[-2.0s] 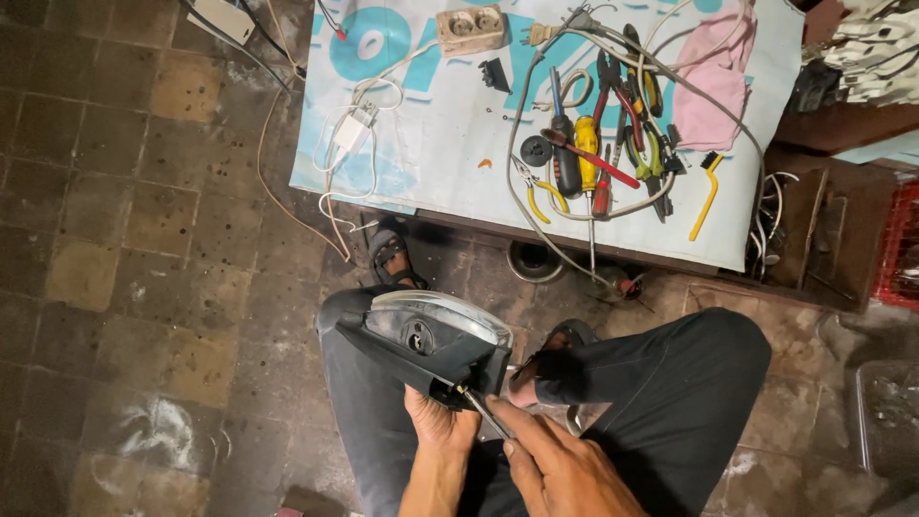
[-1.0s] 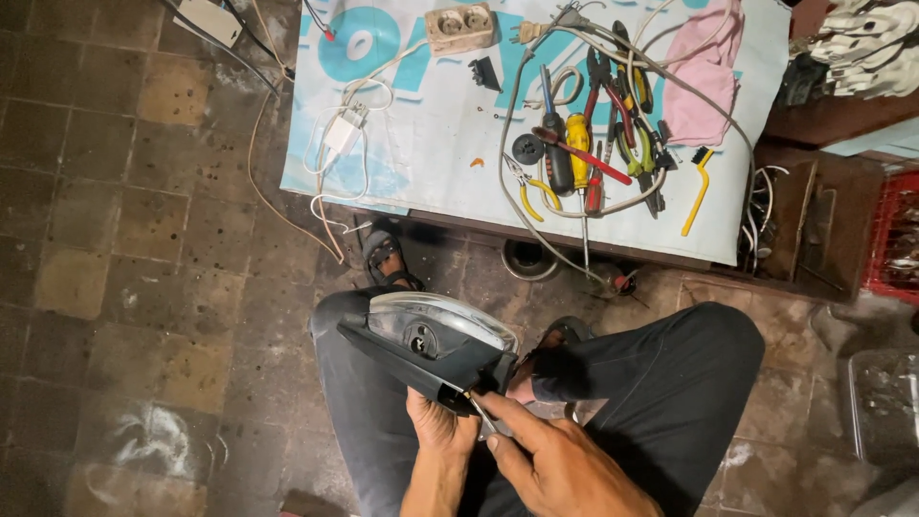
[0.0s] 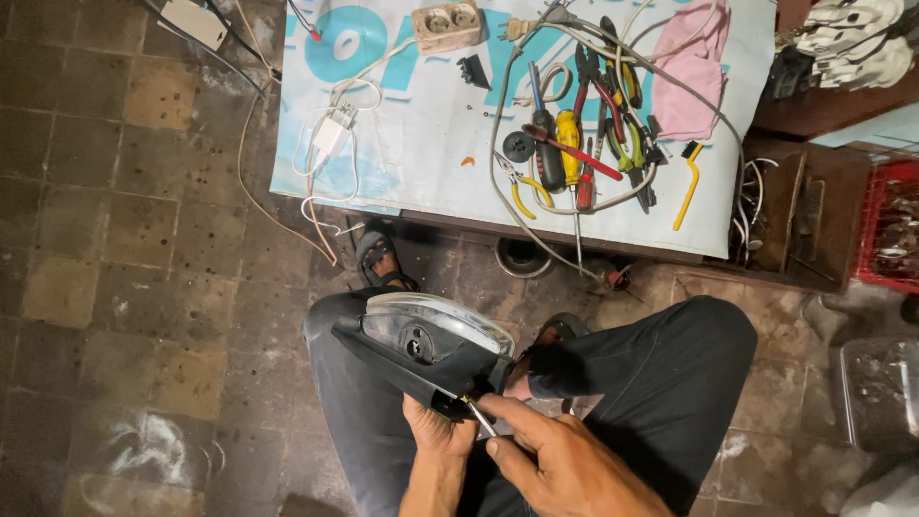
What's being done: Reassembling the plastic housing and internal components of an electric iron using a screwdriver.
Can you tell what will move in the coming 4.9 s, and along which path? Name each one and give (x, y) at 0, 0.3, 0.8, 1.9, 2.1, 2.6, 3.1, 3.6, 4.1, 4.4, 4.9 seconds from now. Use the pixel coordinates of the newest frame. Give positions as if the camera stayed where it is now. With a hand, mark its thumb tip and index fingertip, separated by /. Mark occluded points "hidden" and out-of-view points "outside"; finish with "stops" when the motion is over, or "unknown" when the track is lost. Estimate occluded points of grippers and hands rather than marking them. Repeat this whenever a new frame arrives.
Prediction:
black and silver electric iron: (428, 353) (430, 355) (429, 357) (455, 354) (459, 358) (464, 360) (464, 358) (469, 365) (468, 375) (464, 391) (487, 423)
red-handled screwdriver with thick metal shaft: (488, 427) (488, 428) (488, 428) (496, 422) (502, 419) (509, 418) (509, 421) (576, 409) (551, 421) (554, 416) (583, 421)
left hand: (418, 356)/(433, 344) (418, 357)/(433, 345) (419, 357)/(435, 344) (434, 363)/(451, 350) (439, 364)/(456, 352) (455, 367)/(465, 354) (434, 370)/(462, 354) (456, 370)/(467, 349) (471, 394)/(482, 366) (494, 441)/(477, 417) outside/(411, 506)
right hand: (500, 453)/(484, 407) (501, 454)/(484, 408) (502, 455)/(483, 411) (511, 451)/(494, 405) (519, 450)/(504, 404) (524, 446)/(509, 403) (520, 447)/(511, 402) (506, 454)/(544, 359) (497, 435)/(535, 327) (505, 450)/(519, 348) (547, 481)/(528, 365)

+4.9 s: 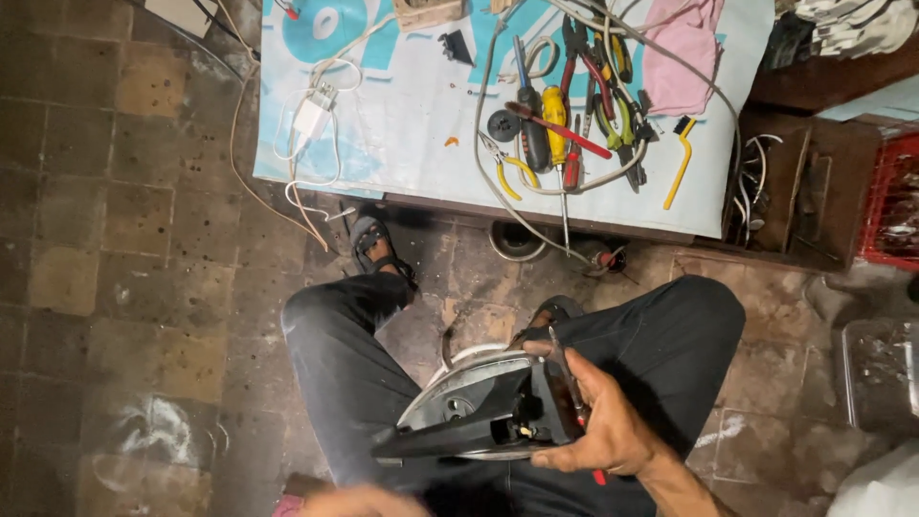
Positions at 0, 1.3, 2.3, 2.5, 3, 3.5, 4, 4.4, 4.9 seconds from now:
black and silver electric iron: (481, 409) (469, 455) (474, 457) (474, 457) (490, 460) (525, 458) (532, 432) (530, 417) (522, 410)
red-handled screwdriver with thick metal shaft: (579, 406) (543, 463) (524, 508) (523, 508) (556, 485) (614, 461) (618, 411) (617, 386) (633, 392)
left hand: (399, 509)/(401, 493) outside/(485, 395) outside/(495, 399) outside/(497, 398) outside/(501, 393) outside/(510, 385) (556, 488)/(484, 373) (558, 476)/(477, 365) (557, 467)/(473, 359)
right hand: (541, 468)/(524, 350) (591, 492)/(548, 446) (550, 500)/(560, 493) (543, 498)/(550, 490) (561, 504)/(562, 484) (581, 478)/(615, 468) (584, 432)/(601, 422) (580, 412)/(597, 404) (598, 414)/(588, 405)

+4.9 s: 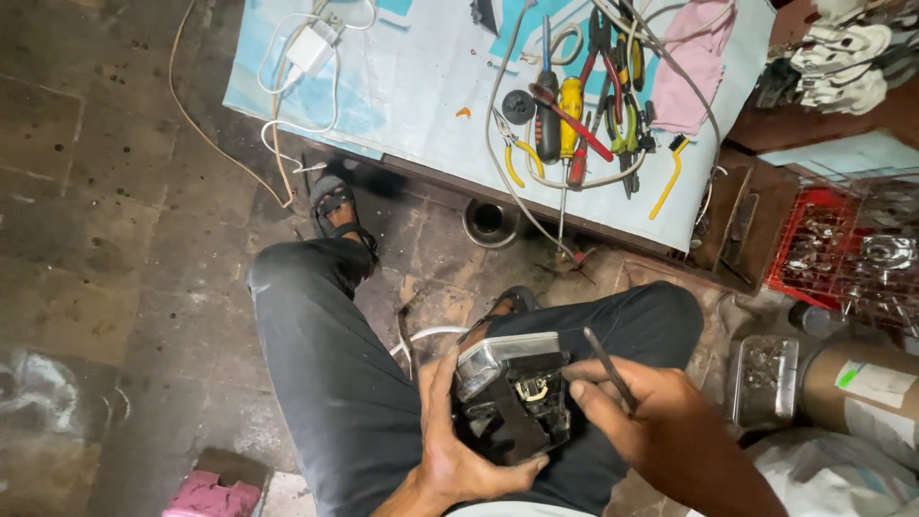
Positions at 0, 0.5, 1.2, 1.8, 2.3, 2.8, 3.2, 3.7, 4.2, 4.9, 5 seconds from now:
red-handled screwdriver with thick metal shaft: (617, 382) (591, 414) (596, 385) (597, 376) (598, 377) (604, 384) (591, 387) (673, 402) (676, 403) stops
left hand: (540, 454)/(465, 344) (540, 443)/(453, 354) (543, 445)/(455, 358) (547, 443)/(461, 358) (544, 437)/(454, 364) (545, 444)/(447, 366) (542, 448)/(443, 371) (551, 450)/(453, 367) stops
right hand: (585, 402)/(572, 394) (570, 427)/(548, 404) (565, 410)/(557, 401) (558, 406)/(558, 407) (562, 406)/(557, 403) (565, 403)/(554, 401) (610, 409)/(598, 380) (628, 417)/(619, 388) (615, 413)/(622, 400) (608, 405)/(624, 404) (608, 406)/(624, 404)

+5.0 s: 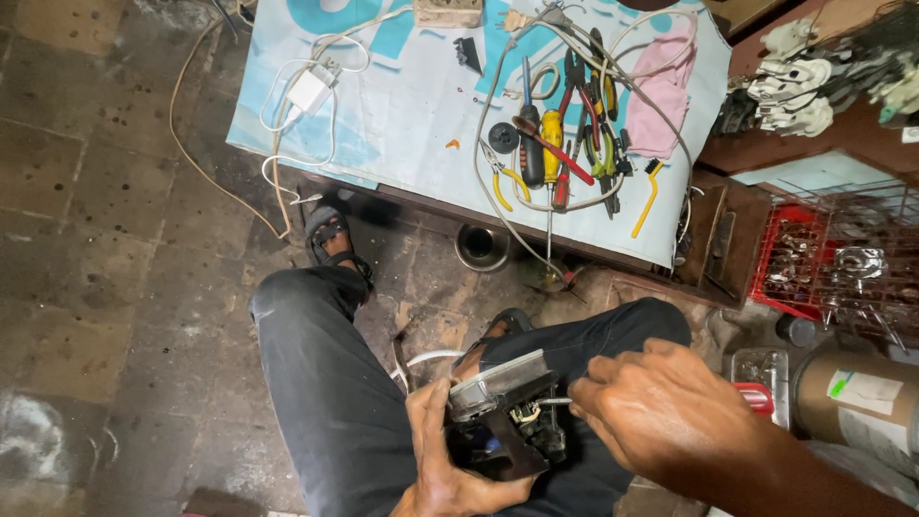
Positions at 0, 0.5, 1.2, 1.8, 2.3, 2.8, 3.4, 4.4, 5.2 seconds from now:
black and silver electric iron: (504, 414) (502, 413) (500, 413) (468, 379) (422, 321) (417, 304) (404, 293) (393, 294) (445, 334)
red-handled screwdriver with thick metal shaft: (649, 401) (651, 397) (653, 395) (560, 332) (462, 162) (462, 140) (462, 117) (461, 116) (474, 151)
left hand: (537, 459)/(444, 382) (536, 460)/(445, 378) (534, 463)/(447, 369) (500, 437)/(425, 335) (456, 369)/(382, 291) (443, 322)/(381, 277) (445, 307)/(367, 263) (449, 325)/(354, 256) (480, 377)/(381, 317)
right hand: (586, 413)/(601, 411) (594, 413)/(603, 411) (596, 407)/(590, 392) (569, 343)/(558, 330) (462, 166)/(464, 168) (455, 165)/(439, 142) (465, 129)/(468, 114) (458, 151)/(463, 146) (505, 333)/(477, 312)

